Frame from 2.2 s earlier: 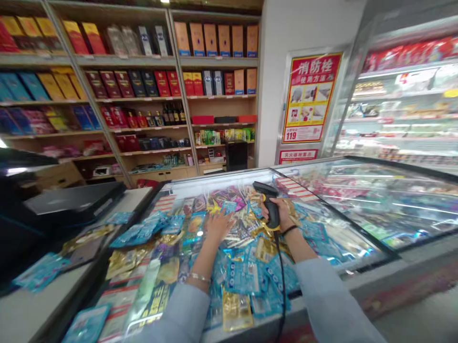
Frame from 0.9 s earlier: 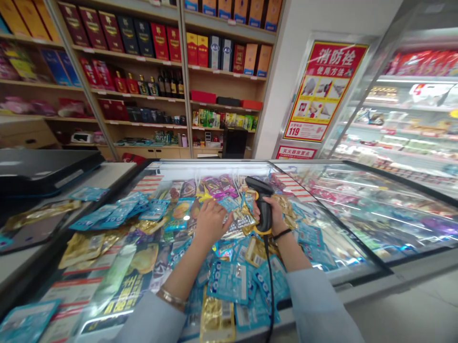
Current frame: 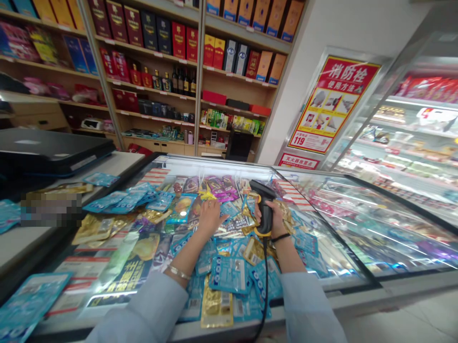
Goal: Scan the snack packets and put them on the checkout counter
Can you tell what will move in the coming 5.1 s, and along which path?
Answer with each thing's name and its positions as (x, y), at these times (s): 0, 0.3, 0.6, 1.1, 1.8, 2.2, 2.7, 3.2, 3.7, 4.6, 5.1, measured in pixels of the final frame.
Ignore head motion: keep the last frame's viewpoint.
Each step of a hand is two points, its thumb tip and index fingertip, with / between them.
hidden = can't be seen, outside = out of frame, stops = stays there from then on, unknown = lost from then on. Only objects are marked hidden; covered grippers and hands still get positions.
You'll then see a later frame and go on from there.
black and yellow barcode scanner: (265, 205) (265, 205) (268, 207) (264, 213) (264, 213) (250, 211) (148, 203) (152, 209) (154, 211) (256, 195) (292, 213)
small blue snack packet: (227, 209) (224, 202) (211, 186) (209, 186) (199, 184) (41, 175) outside (32, 203) (49, 200) hidden hidden
left hand: (224, 213)/(221, 203) (221, 207)/(219, 200) (209, 192)/(204, 186) (208, 192)/(203, 185) (206, 190)/(202, 184) (169, 176)/(165, 169) (107, 195)/(109, 189) (116, 197)/(112, 193) (112, 194)/(107, 190) (187, 186)/(189, 180) (245, 218)/(247, 210)
right hand: (265, 202)/(257, 202) (267, 201)/(258, 202) (269, 203)/(260, 204) (264, 209)/(255, 209) (265, 207)/(253, 204) (250, 207)/(240, 206) (145, 198)/(140, 201) (151, 203)/(146, 207) (153, 203)/(147, 207) (259, 190)/(249, 190) (294, 207)/(285, 206)

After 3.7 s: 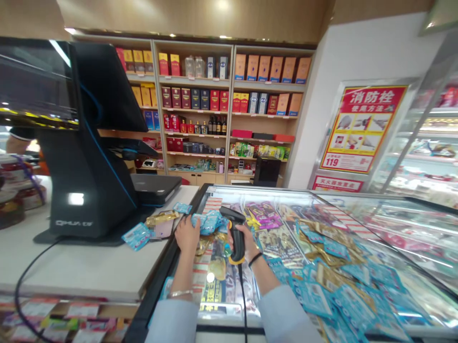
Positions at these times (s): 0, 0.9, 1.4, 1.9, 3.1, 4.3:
black and yellow barcode scanner: (236, 232) (322, 218) (360, 236) (356, 234) (359, 236) (356, 240)
small blue snack packet: hidden hidden (314, 233) (314, 233) (277, 224) hidden
left hand: (196, 218)/(190, 215) (253, 211)/(252, 206) (307, 242)/(305, 234) (315, 251)/(320, 247) (278, 234)/(278, 227) unknown
right hand: (236, 224)/(229, 228) (324, 213)/(313, 213) (360, 230)/(349, 229) (359, 231)/(346, 228) (360, 232)/(349, 231) (357, 234)/(344, 234)

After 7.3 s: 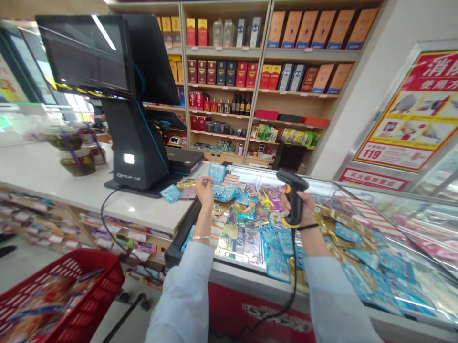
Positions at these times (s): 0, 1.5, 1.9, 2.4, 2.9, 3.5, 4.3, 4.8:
black and yellow barcode scanner: (293, 195) (273, 201) (338, 203) (422, 242) (417, 248) (413, 249) stops
small blue snack packet: (217, 173) (222, 190) hidden hidden hidden hidden hidden hidden
gold foil snack packet: hidden hidden hidden hidden hidden (321, 221) (312, 215) (306, 204)
left hand: (210, 179)/(212, 179) (219, 190)/(220, 186) (262, 184)/(263, 180) (304, 206)/(308, 204) (309, 217)/(307, 210) (321, 225)/(320, 220) (314, 221)/(302, 214) (301, 208)/(298, 202)
right hand: (298, 193)/(286, 191) (275, 195)/(266, 197) (341, 197)/(325, 196) (428, 236)/(407, 233) (424, 245)/(405, 240) (420, 244)/(400, 239) stops

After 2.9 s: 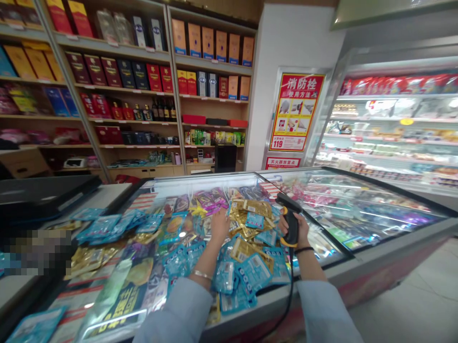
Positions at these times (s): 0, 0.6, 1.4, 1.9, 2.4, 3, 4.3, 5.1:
black and yellow barcode scanner: (291, 217) (288, 219) (288, 219) (288, 220) (263, 205) (258, 212) (258, 212) (267, 211)
gold foil snack packet: hidden (237, 217) (230, 214) (222, 206) (199, 193) (202, 195) stops
left hand: (227, 217)/(226, 211) (236, 222)/(237, 216) (231, 220)/(222, 217) (218, 211)/(216, 206) (196, 198)/(193, 195) stops
right hand: (293, 213)/(284, 213) (290, 213)/(281, 214) (289, 214)/(280, 214) (288, 214)/(280, 215) (263, 201)/(255, 201) (256, 206)/(248, 207) (257, 207)/(248, 207) (267, 206)/(259, 207)

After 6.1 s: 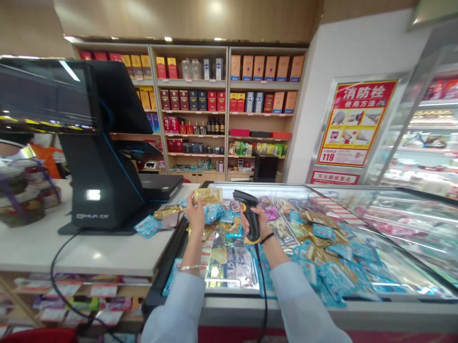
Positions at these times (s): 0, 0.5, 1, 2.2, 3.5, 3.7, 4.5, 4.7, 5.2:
black and yellow barcode scanner: (250, 213) (248, 217) (248, 219) (274, 208) (358, 221) (356, 221) (360, 222) (360, 222) (351, 223)
gold foil snack packet: (208, 195) (198, 206) (195, 212) stops
gold foil snack packet: hidden hidden hidden hidden hidden (299, 230) (300, 236) (290, 229) (283, 209)
left hand: (199, 196)/(194, 191) (191, 207)/(185, 202) (190, 213)/(187, 211) (211, 199)/(212, 196) (290, 225)/(292, 222) (296, 236)/(293, 233) (303, 247)/(295, 234) (291, 236)/(287, 225) (280, 212)/(280, 200)
right hand: (252, 208)/(244, 210) (249, 214)/(242, 216) (249, 214)/(241, 217) (277, 206)/(267, 205) (361, 217)/(350, 216) (358, 218)/(346, 216) (363, 218)/(352, 217) (363, 218)/(351, 217) (354, 218)/(343, 218)

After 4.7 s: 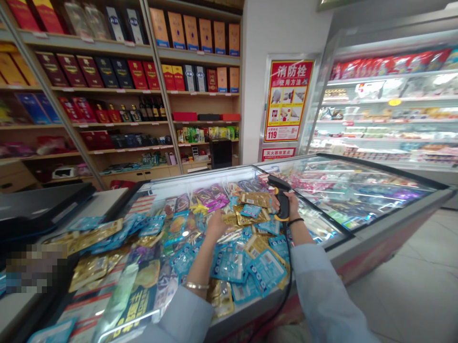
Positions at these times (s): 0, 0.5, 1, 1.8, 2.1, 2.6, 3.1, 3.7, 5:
black and yellow barcode scanner: (282, 197) (276, 200) (273, 205) (273, 206) (275, 206) (293, 209) (195, 216) (137, 247) (174, 208)
gold foil snack packet: (228, 219) (216, 201) (202, 196) (204, 195) (206, 194) (191, 195) (96, 254) (90, 270) (84, 272)
left hand: (228, 227)/(225, 215) (212, 206)/(211, 192) (199, 202)/(195, 186) (200, 201)/(195, 186) (200, 201)/(195, 186) (184, 206)/(170, 190) (84, 267)/(76, 252) (82, 287)/(72, 277) (84, 272)/(76, 268)
right hand: (284, 193)/(276, 193) (277, 195)/(270, 196) (273, 201)/(264, 202) (272, 201)/(262, 203) (274, 201)/(264, 201) (292, 204)/(282, 206) (196, 212)/(188, 211) (134, 243)/(133, 251) (174, 201)/(165, 204)

